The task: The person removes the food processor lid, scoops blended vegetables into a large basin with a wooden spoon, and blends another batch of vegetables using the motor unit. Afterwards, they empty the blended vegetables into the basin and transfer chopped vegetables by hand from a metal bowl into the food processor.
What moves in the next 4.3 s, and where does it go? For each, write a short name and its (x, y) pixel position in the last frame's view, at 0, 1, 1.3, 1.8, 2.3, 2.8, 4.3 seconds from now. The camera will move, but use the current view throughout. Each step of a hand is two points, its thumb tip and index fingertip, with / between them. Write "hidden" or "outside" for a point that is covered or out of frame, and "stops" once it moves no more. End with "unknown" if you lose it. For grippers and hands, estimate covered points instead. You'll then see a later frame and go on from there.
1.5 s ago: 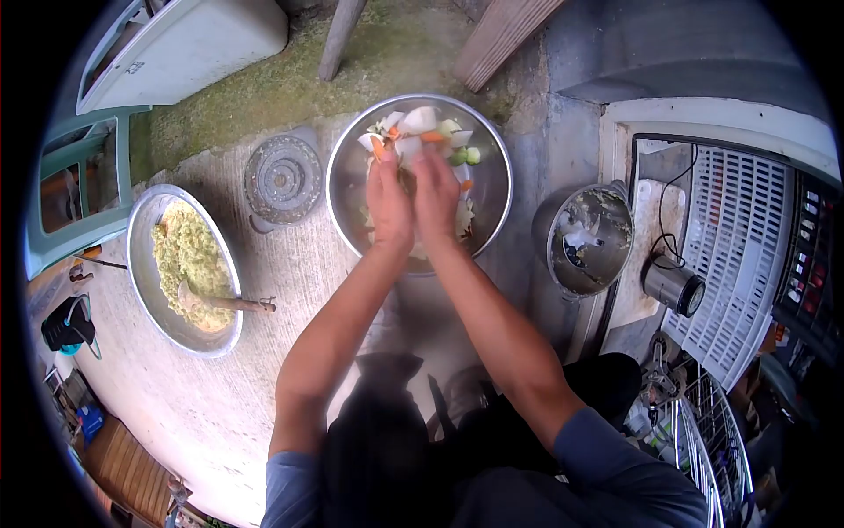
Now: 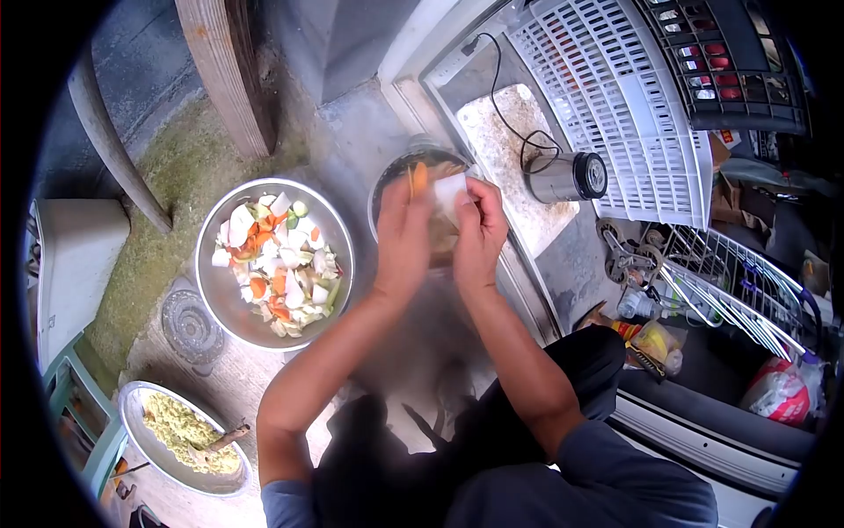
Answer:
handful of chopped vegetables: (438, 191) (416, 202) stops
handful of chopped vegetables: hidden hidden hidden hidden (296, 286) (284, 282) (469, 194)
left hand: (419, 194)/(427, 176) (408, 270)/(418, 232) (374, 315)/(385, 289) (286, 313)/(272, 285) (299, 328)/(256, 273) (261, 279)/(253, 260) (481, 220)/(473, 191)
right hand: (456, 197)/(459, 183) (470, 180)/(455, 173) (423, 211)/(435, 179) (456, 207)/(460, 189) (301, 285)/(292, 240) (267, 259)/(266, 251) (488, 206)/(477, 189)

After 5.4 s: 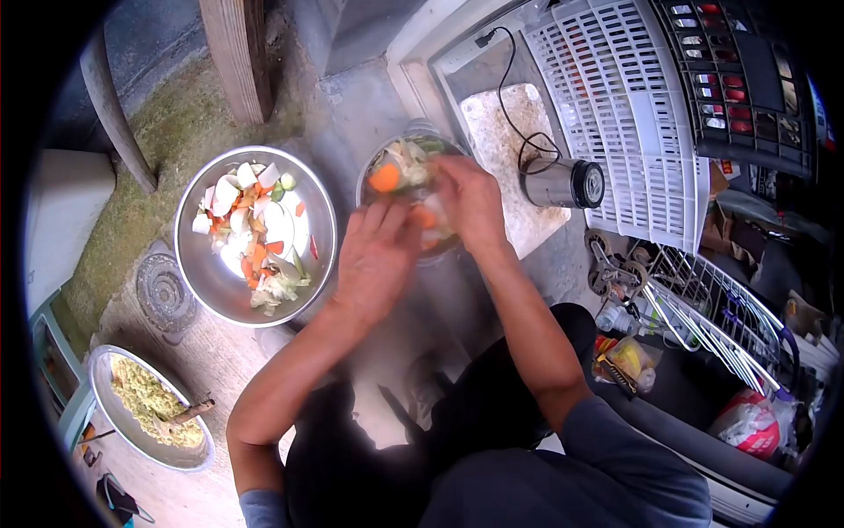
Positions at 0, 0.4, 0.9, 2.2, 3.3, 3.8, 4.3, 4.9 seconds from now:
clear plastic food processor lid: (165, 292) (165, 292) (165, 292) (165, 292) (165, 292) (174, 287) (140, 282) (470, 233)
left hand: (408, 246)/(418, 214) (405, 216)/(407, 187) (419, 251)/(425, 233) (251, 284)/(243, 277) (189, 316)/(174, 314) (173, 325)/(158, 329) (138, 329)/(125, 323) (395, 196)/(432, 147)
right hand: (442, 182)/(436, 152) (457, 219)/(449, 168) (464, 196)/(450, 168) (347, 225)/(355, 225) (263, 289)/(264, 285) (276, 298)/(263, 283) (276, 316)/(261, 290) (543, 310)/(504, 243)

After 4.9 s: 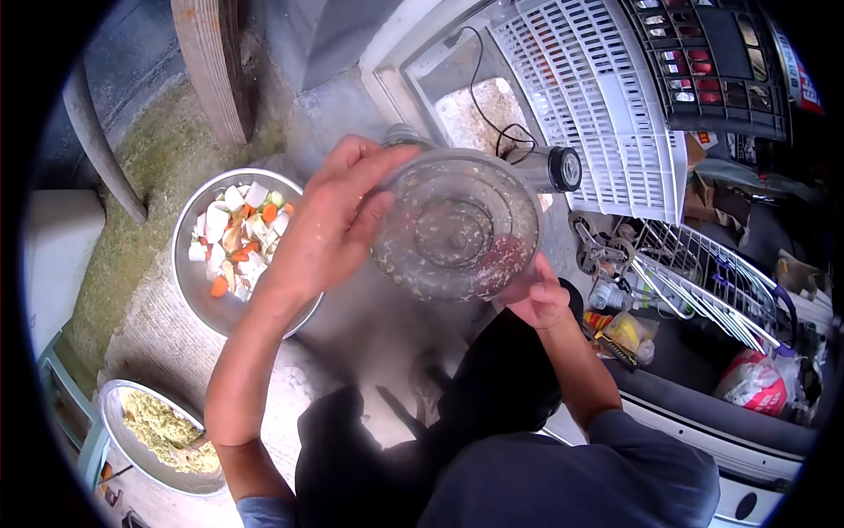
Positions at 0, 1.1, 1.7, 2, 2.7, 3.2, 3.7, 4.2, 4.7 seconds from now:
clear plastic food processor lid: (456, 227) (536, 193) (407, 193) (408, 193) (407, 197) (390, 192) (506, 162) (512, 157) (516, 164)
steel food processor bowl: (406, 143) (406, 143) (406, 143) (406, 143) (454, 214) (437, 215) (568, 195) (553, 178) (559, 189)
steel and black motor unit: (549, 169) (549, 169) (549, 169) (549, 169) (549, 169) (549, 168) (673, 135) (628, 158) (599, 170)
left hand: (384, 201)/(414, 152) (435, 258)/(444, 227) (354, 225)/(344, 200) (371, 234)/(344, 188) (400, 224)/(373, 151) (390, 199)/(359, 179) (525, 172)/(481, 139) (522, 163)/(479, 144) (520, 181)/(490, 150)
right hand: (533, 292)/(489, 233) (543, 286)/(557, 210) (399, 274)/(401, 215) (404, 271)/(403, 215) (561, 199)/(601, 156) (554, 174)/(579, 156) (710, 165)/(685, 150) (635, 180)/(661, 146) (614, 207)/(626, 143)

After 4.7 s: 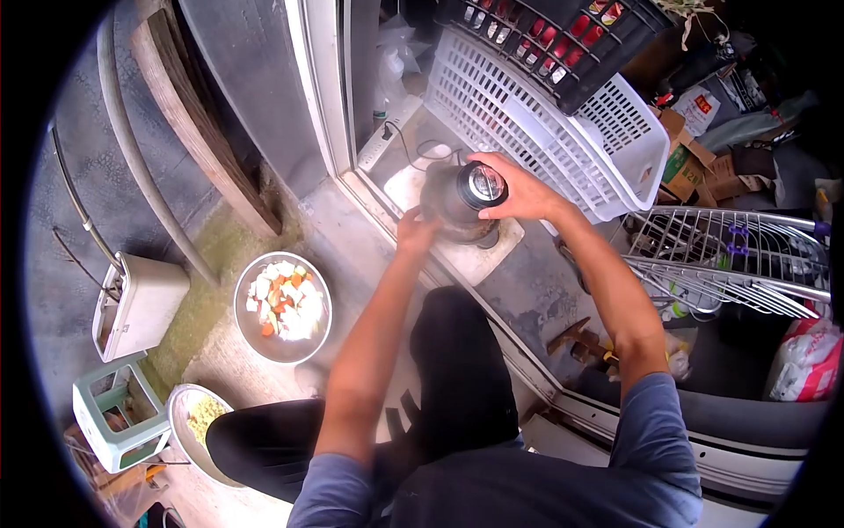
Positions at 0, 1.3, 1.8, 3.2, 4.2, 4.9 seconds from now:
left hand: (440, 223)/(422, 207) (444, 225)/(422, 208) (442, 224)/(425, 207) (443, 221)/(428, 206) (355, 302)/(351, 261) (347, 316)/(350, 282)
right hand: (485, 216)/(469, 159) (497, 174)/(487, 150) (498, 168)/(482, 146) (467, 201)/(467, 144) (492, 163)/(476, 148) (492, 162)/(477, 147)

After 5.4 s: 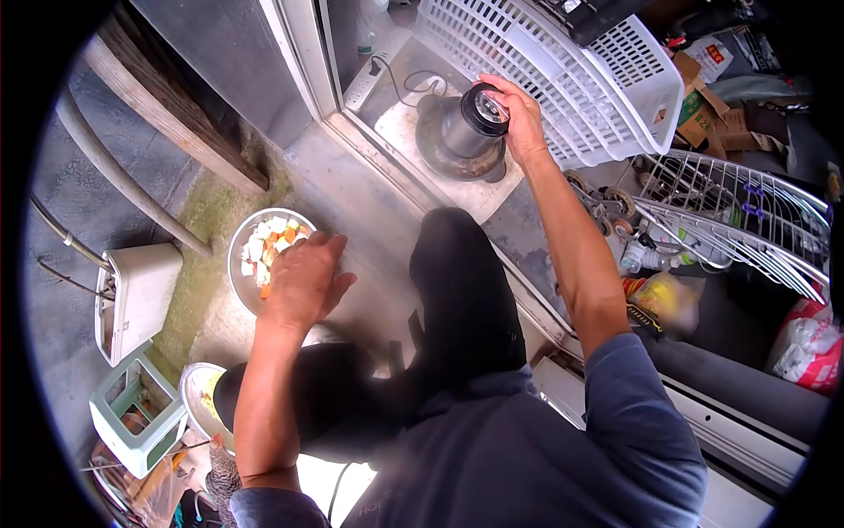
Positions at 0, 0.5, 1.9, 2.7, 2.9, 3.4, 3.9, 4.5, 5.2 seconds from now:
left hand: (343, 278)/(341, 240) (347, 283)/(340, 253) (341, 284)/(339, 247) (345, 274)/(336, 261) stops

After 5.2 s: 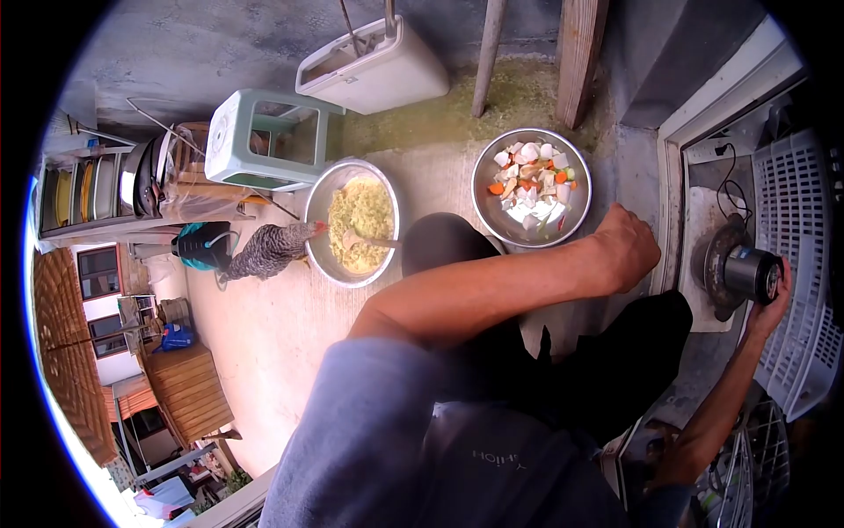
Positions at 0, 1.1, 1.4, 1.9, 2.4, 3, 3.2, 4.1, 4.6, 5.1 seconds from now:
left hand: (623, 266)/(625, 254) (627, 281)/(645, 254) (629, 279)/(645, 256) (625, 282)/(652, 259) (625, 280)/(652, 255) (625, 280)/(651, 255) (621, 280)/(647, 254) (622, 278)/(641, 251) (622, 277)/(647, 252) (621, 300)/(632, 277)

